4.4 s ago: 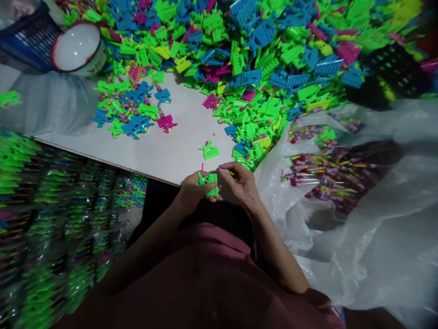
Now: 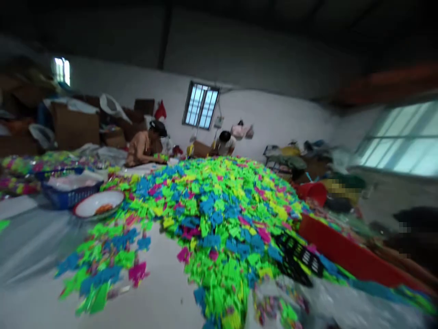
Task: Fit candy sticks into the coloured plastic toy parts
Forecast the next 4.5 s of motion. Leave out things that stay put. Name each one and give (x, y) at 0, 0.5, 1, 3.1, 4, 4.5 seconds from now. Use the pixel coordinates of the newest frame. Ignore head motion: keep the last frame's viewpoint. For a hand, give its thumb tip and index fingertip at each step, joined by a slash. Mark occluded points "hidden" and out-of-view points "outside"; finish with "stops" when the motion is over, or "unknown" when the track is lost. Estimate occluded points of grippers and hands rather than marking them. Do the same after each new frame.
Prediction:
green plastic toy part: hidden hidden outside (150, 264) hidden hidden
wrapped candy stick: hidden hidden hidden hidden outside (204, 315)

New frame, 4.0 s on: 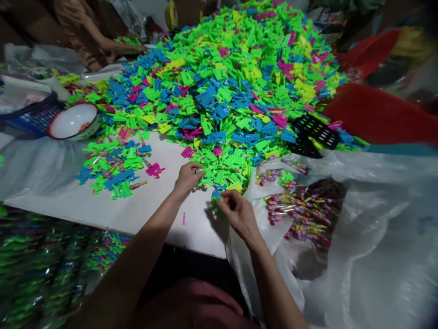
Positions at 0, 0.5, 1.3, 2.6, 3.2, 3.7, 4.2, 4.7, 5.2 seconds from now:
green plastic toy part: (205, 177) (205, 183) (194, 217) (193, 244) (189, 243) (189, 249) hidden hidden hidden
wrapped candy stick: (223, 198) (212, 191) (209, 211) (208, 243) (203, 241) (201, 245) hidden hidden hidden
wrapped candy stick: hidden (186, 210) (186, 210) (186, 210) (186, 210) (186, 210) (189, 204) (199, 201) (195, 189)
left hand: (205, 173)/(203, 169) (203, 182)/(201, 171) (199, 215)/(194, 205) (199, 248)/(201, 236) (195, 242)/(193, 232) (195, 248)/(195, 239) (122, 171)/(106, 153) (191, 157)/(196, 157) (190, 186)/(189, 184)
right hand: (218, 200)/(220, 197) (207, 189)/(213, 179) (208, 214)/(208, 210) (206, 244)/(203, 243) (204, 240)/(200, 239) (198, 252)/(198, 251) (193, 213)/(186, 209) (195, 203)/(195, 204) (192, 189)/(193, 189)

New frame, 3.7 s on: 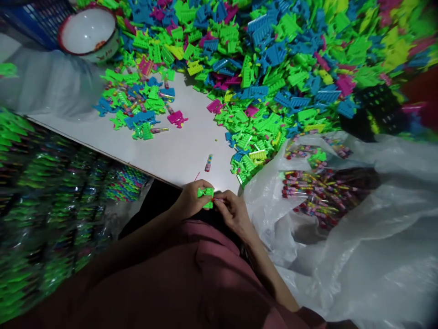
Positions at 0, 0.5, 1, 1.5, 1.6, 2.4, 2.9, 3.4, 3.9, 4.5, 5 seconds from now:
wrapped candy stick: (209, 163) (210, 158) (223, 157) (224, 142) (225, 144) (241, 159) (242, 163) (239, 174) (233, 168) (238, 174) (238, 176)
green plastic toy part: hidden hidden hidden (218, 130) (220, 133) (225, 152) (224, 159) (222, 168) (214, 167) (220, 171) (222, 172)
left hand: (212, 197)/(212, 190) (150, 102)/(132, 74) (220, 109)/(225, 111) (223, 136)/(217, 136) (226, 140)/(220, 138) (235, 153)/(226, 155) (234, 163)/(226, 163) (232, 175)/(226, 172) (225, 172)/(220, 166) (228, 170)/(223, 156) (228, 170)/(224, 159)
right hand: (215, 200)/(213, 200) (213, 168)/(206, 163) (220, 157)/(219, 159) (222, 141)/(221, 142) (223, 143)/(221, 144) (241, 159)/(236, 157) (242, 163)/(238, 161) (242, 171)/(237, 176) (232, 168)/(230, 167) (233, 173)/(231, 171) (234, 175)/(231, 173)

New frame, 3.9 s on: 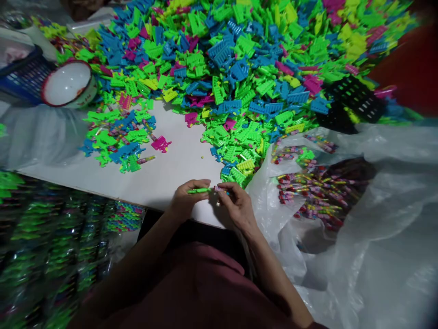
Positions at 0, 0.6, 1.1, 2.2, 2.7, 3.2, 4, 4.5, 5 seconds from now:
wrapped candy stick: (218, 189) (224, 194) (225, 197) (222, 201) (221, 203) (221, 202) (221, 200) (218, 203) (176, 169)
green plastic toy part: (199, 191) (206, 194) (209, 194) (208, 200) (209, 201) (208, 200) (208, 200) (204, 202) (161, 171)
left hand: (210, 195)/(206, 188) (212, 194)/(207, 177) (213, 192)/(210, 180) (212, 198)/(215, 187) (211, 196)/(213, 183) (209, 195)/(211, 183) (210, 195)/(210, 183) (209, 200)/(207, 191) (171, 169)/(166, 155)
right hand: (217, 190)/(215, 188) (218, 195)/(217, 192) (220, 197)/(218, 194) (217, 202)/(218, 202) (219, 202)/(217, 199) unknown

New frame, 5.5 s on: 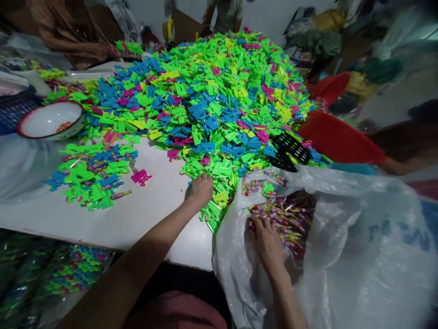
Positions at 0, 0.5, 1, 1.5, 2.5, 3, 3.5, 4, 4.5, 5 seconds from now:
green plastic toy part: hidden hidden (188, 203) (187, 224) hidden hidden hidden hidden hidden hidden
wrapped candy stick: hidden hidden (262, 216) (202, 225) hidden hidden hidden hidden hidden hidden
blue plastic toy part: hidden hidden (188, 191) (188, 191) (188, 191) (189, 196) (191, 201) (186, 210) (190, 217) (160, 195)
wrapped candy stick: hidden hidden hidden hidden hidden hidden (199, 201) (198, 209) (204, 218) (179, 194)
left hand: (210, 188)/(210, 183) (199, 192)/(202, 184) (192, 206)/(186, 200) (194, 225)/(189, 217) (150, 181)/(145, 168) (183, 186)/(189, 178) (186, 197)/(184, 190) (188, 208)/(184, 204) (194, 215)/(189, 211) (160, 193)/(157, 187)
right hand: (254, 229)/(250, 218) (272, 226)/(264, 219) (250, 219)/(248, 216) (203, 227)/(199, 226) (258, 223)/(255, 216) (253, 233)/(250, 230) (199, 205)/(199, 203) (194, 214)/(192, 207) (197, 218)/(198, 216) (224, 213)/(224, 203)

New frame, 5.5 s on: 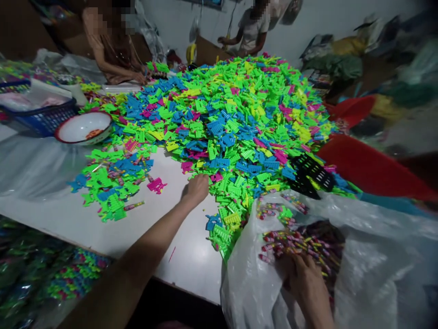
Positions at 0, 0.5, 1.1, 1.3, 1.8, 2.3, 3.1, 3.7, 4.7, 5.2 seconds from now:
green plastic toy part: hidden hidden (164, 220) (163, 224) (168, 229) (175, 232) (182, 244) (183, 245) (175, 249) hidden
wrapped candy stick: hidden hidden (180, 235) (197, 233) (199, 237) (200, 237) (199, 246) (198, 247) (192, 253) hidden
left hand: (207, 184)/(208, 182) (201, 179)/(206, 176) (165, 215)/(163, 213) (168, 218)/(164, 216) (173, 226)/(172, 217) (180, 228)/(180, 220) (186, 241)/(183, 235) (187, 241)/(185, 235) (183, 250)/(181, 245) (184, 167)/(185, 159)
right hand: (290, 261)/(284, 253) (288, 250)/(287, 251) (180, 236)/(181, 235) (195, 237)/(190, 236) (185, 241)/(187, 238) (196, 240)/(196, 226) (193, 247)/(192, 248) (196, 245)/(196, 246) (184, 253)/(184, 251) unknown

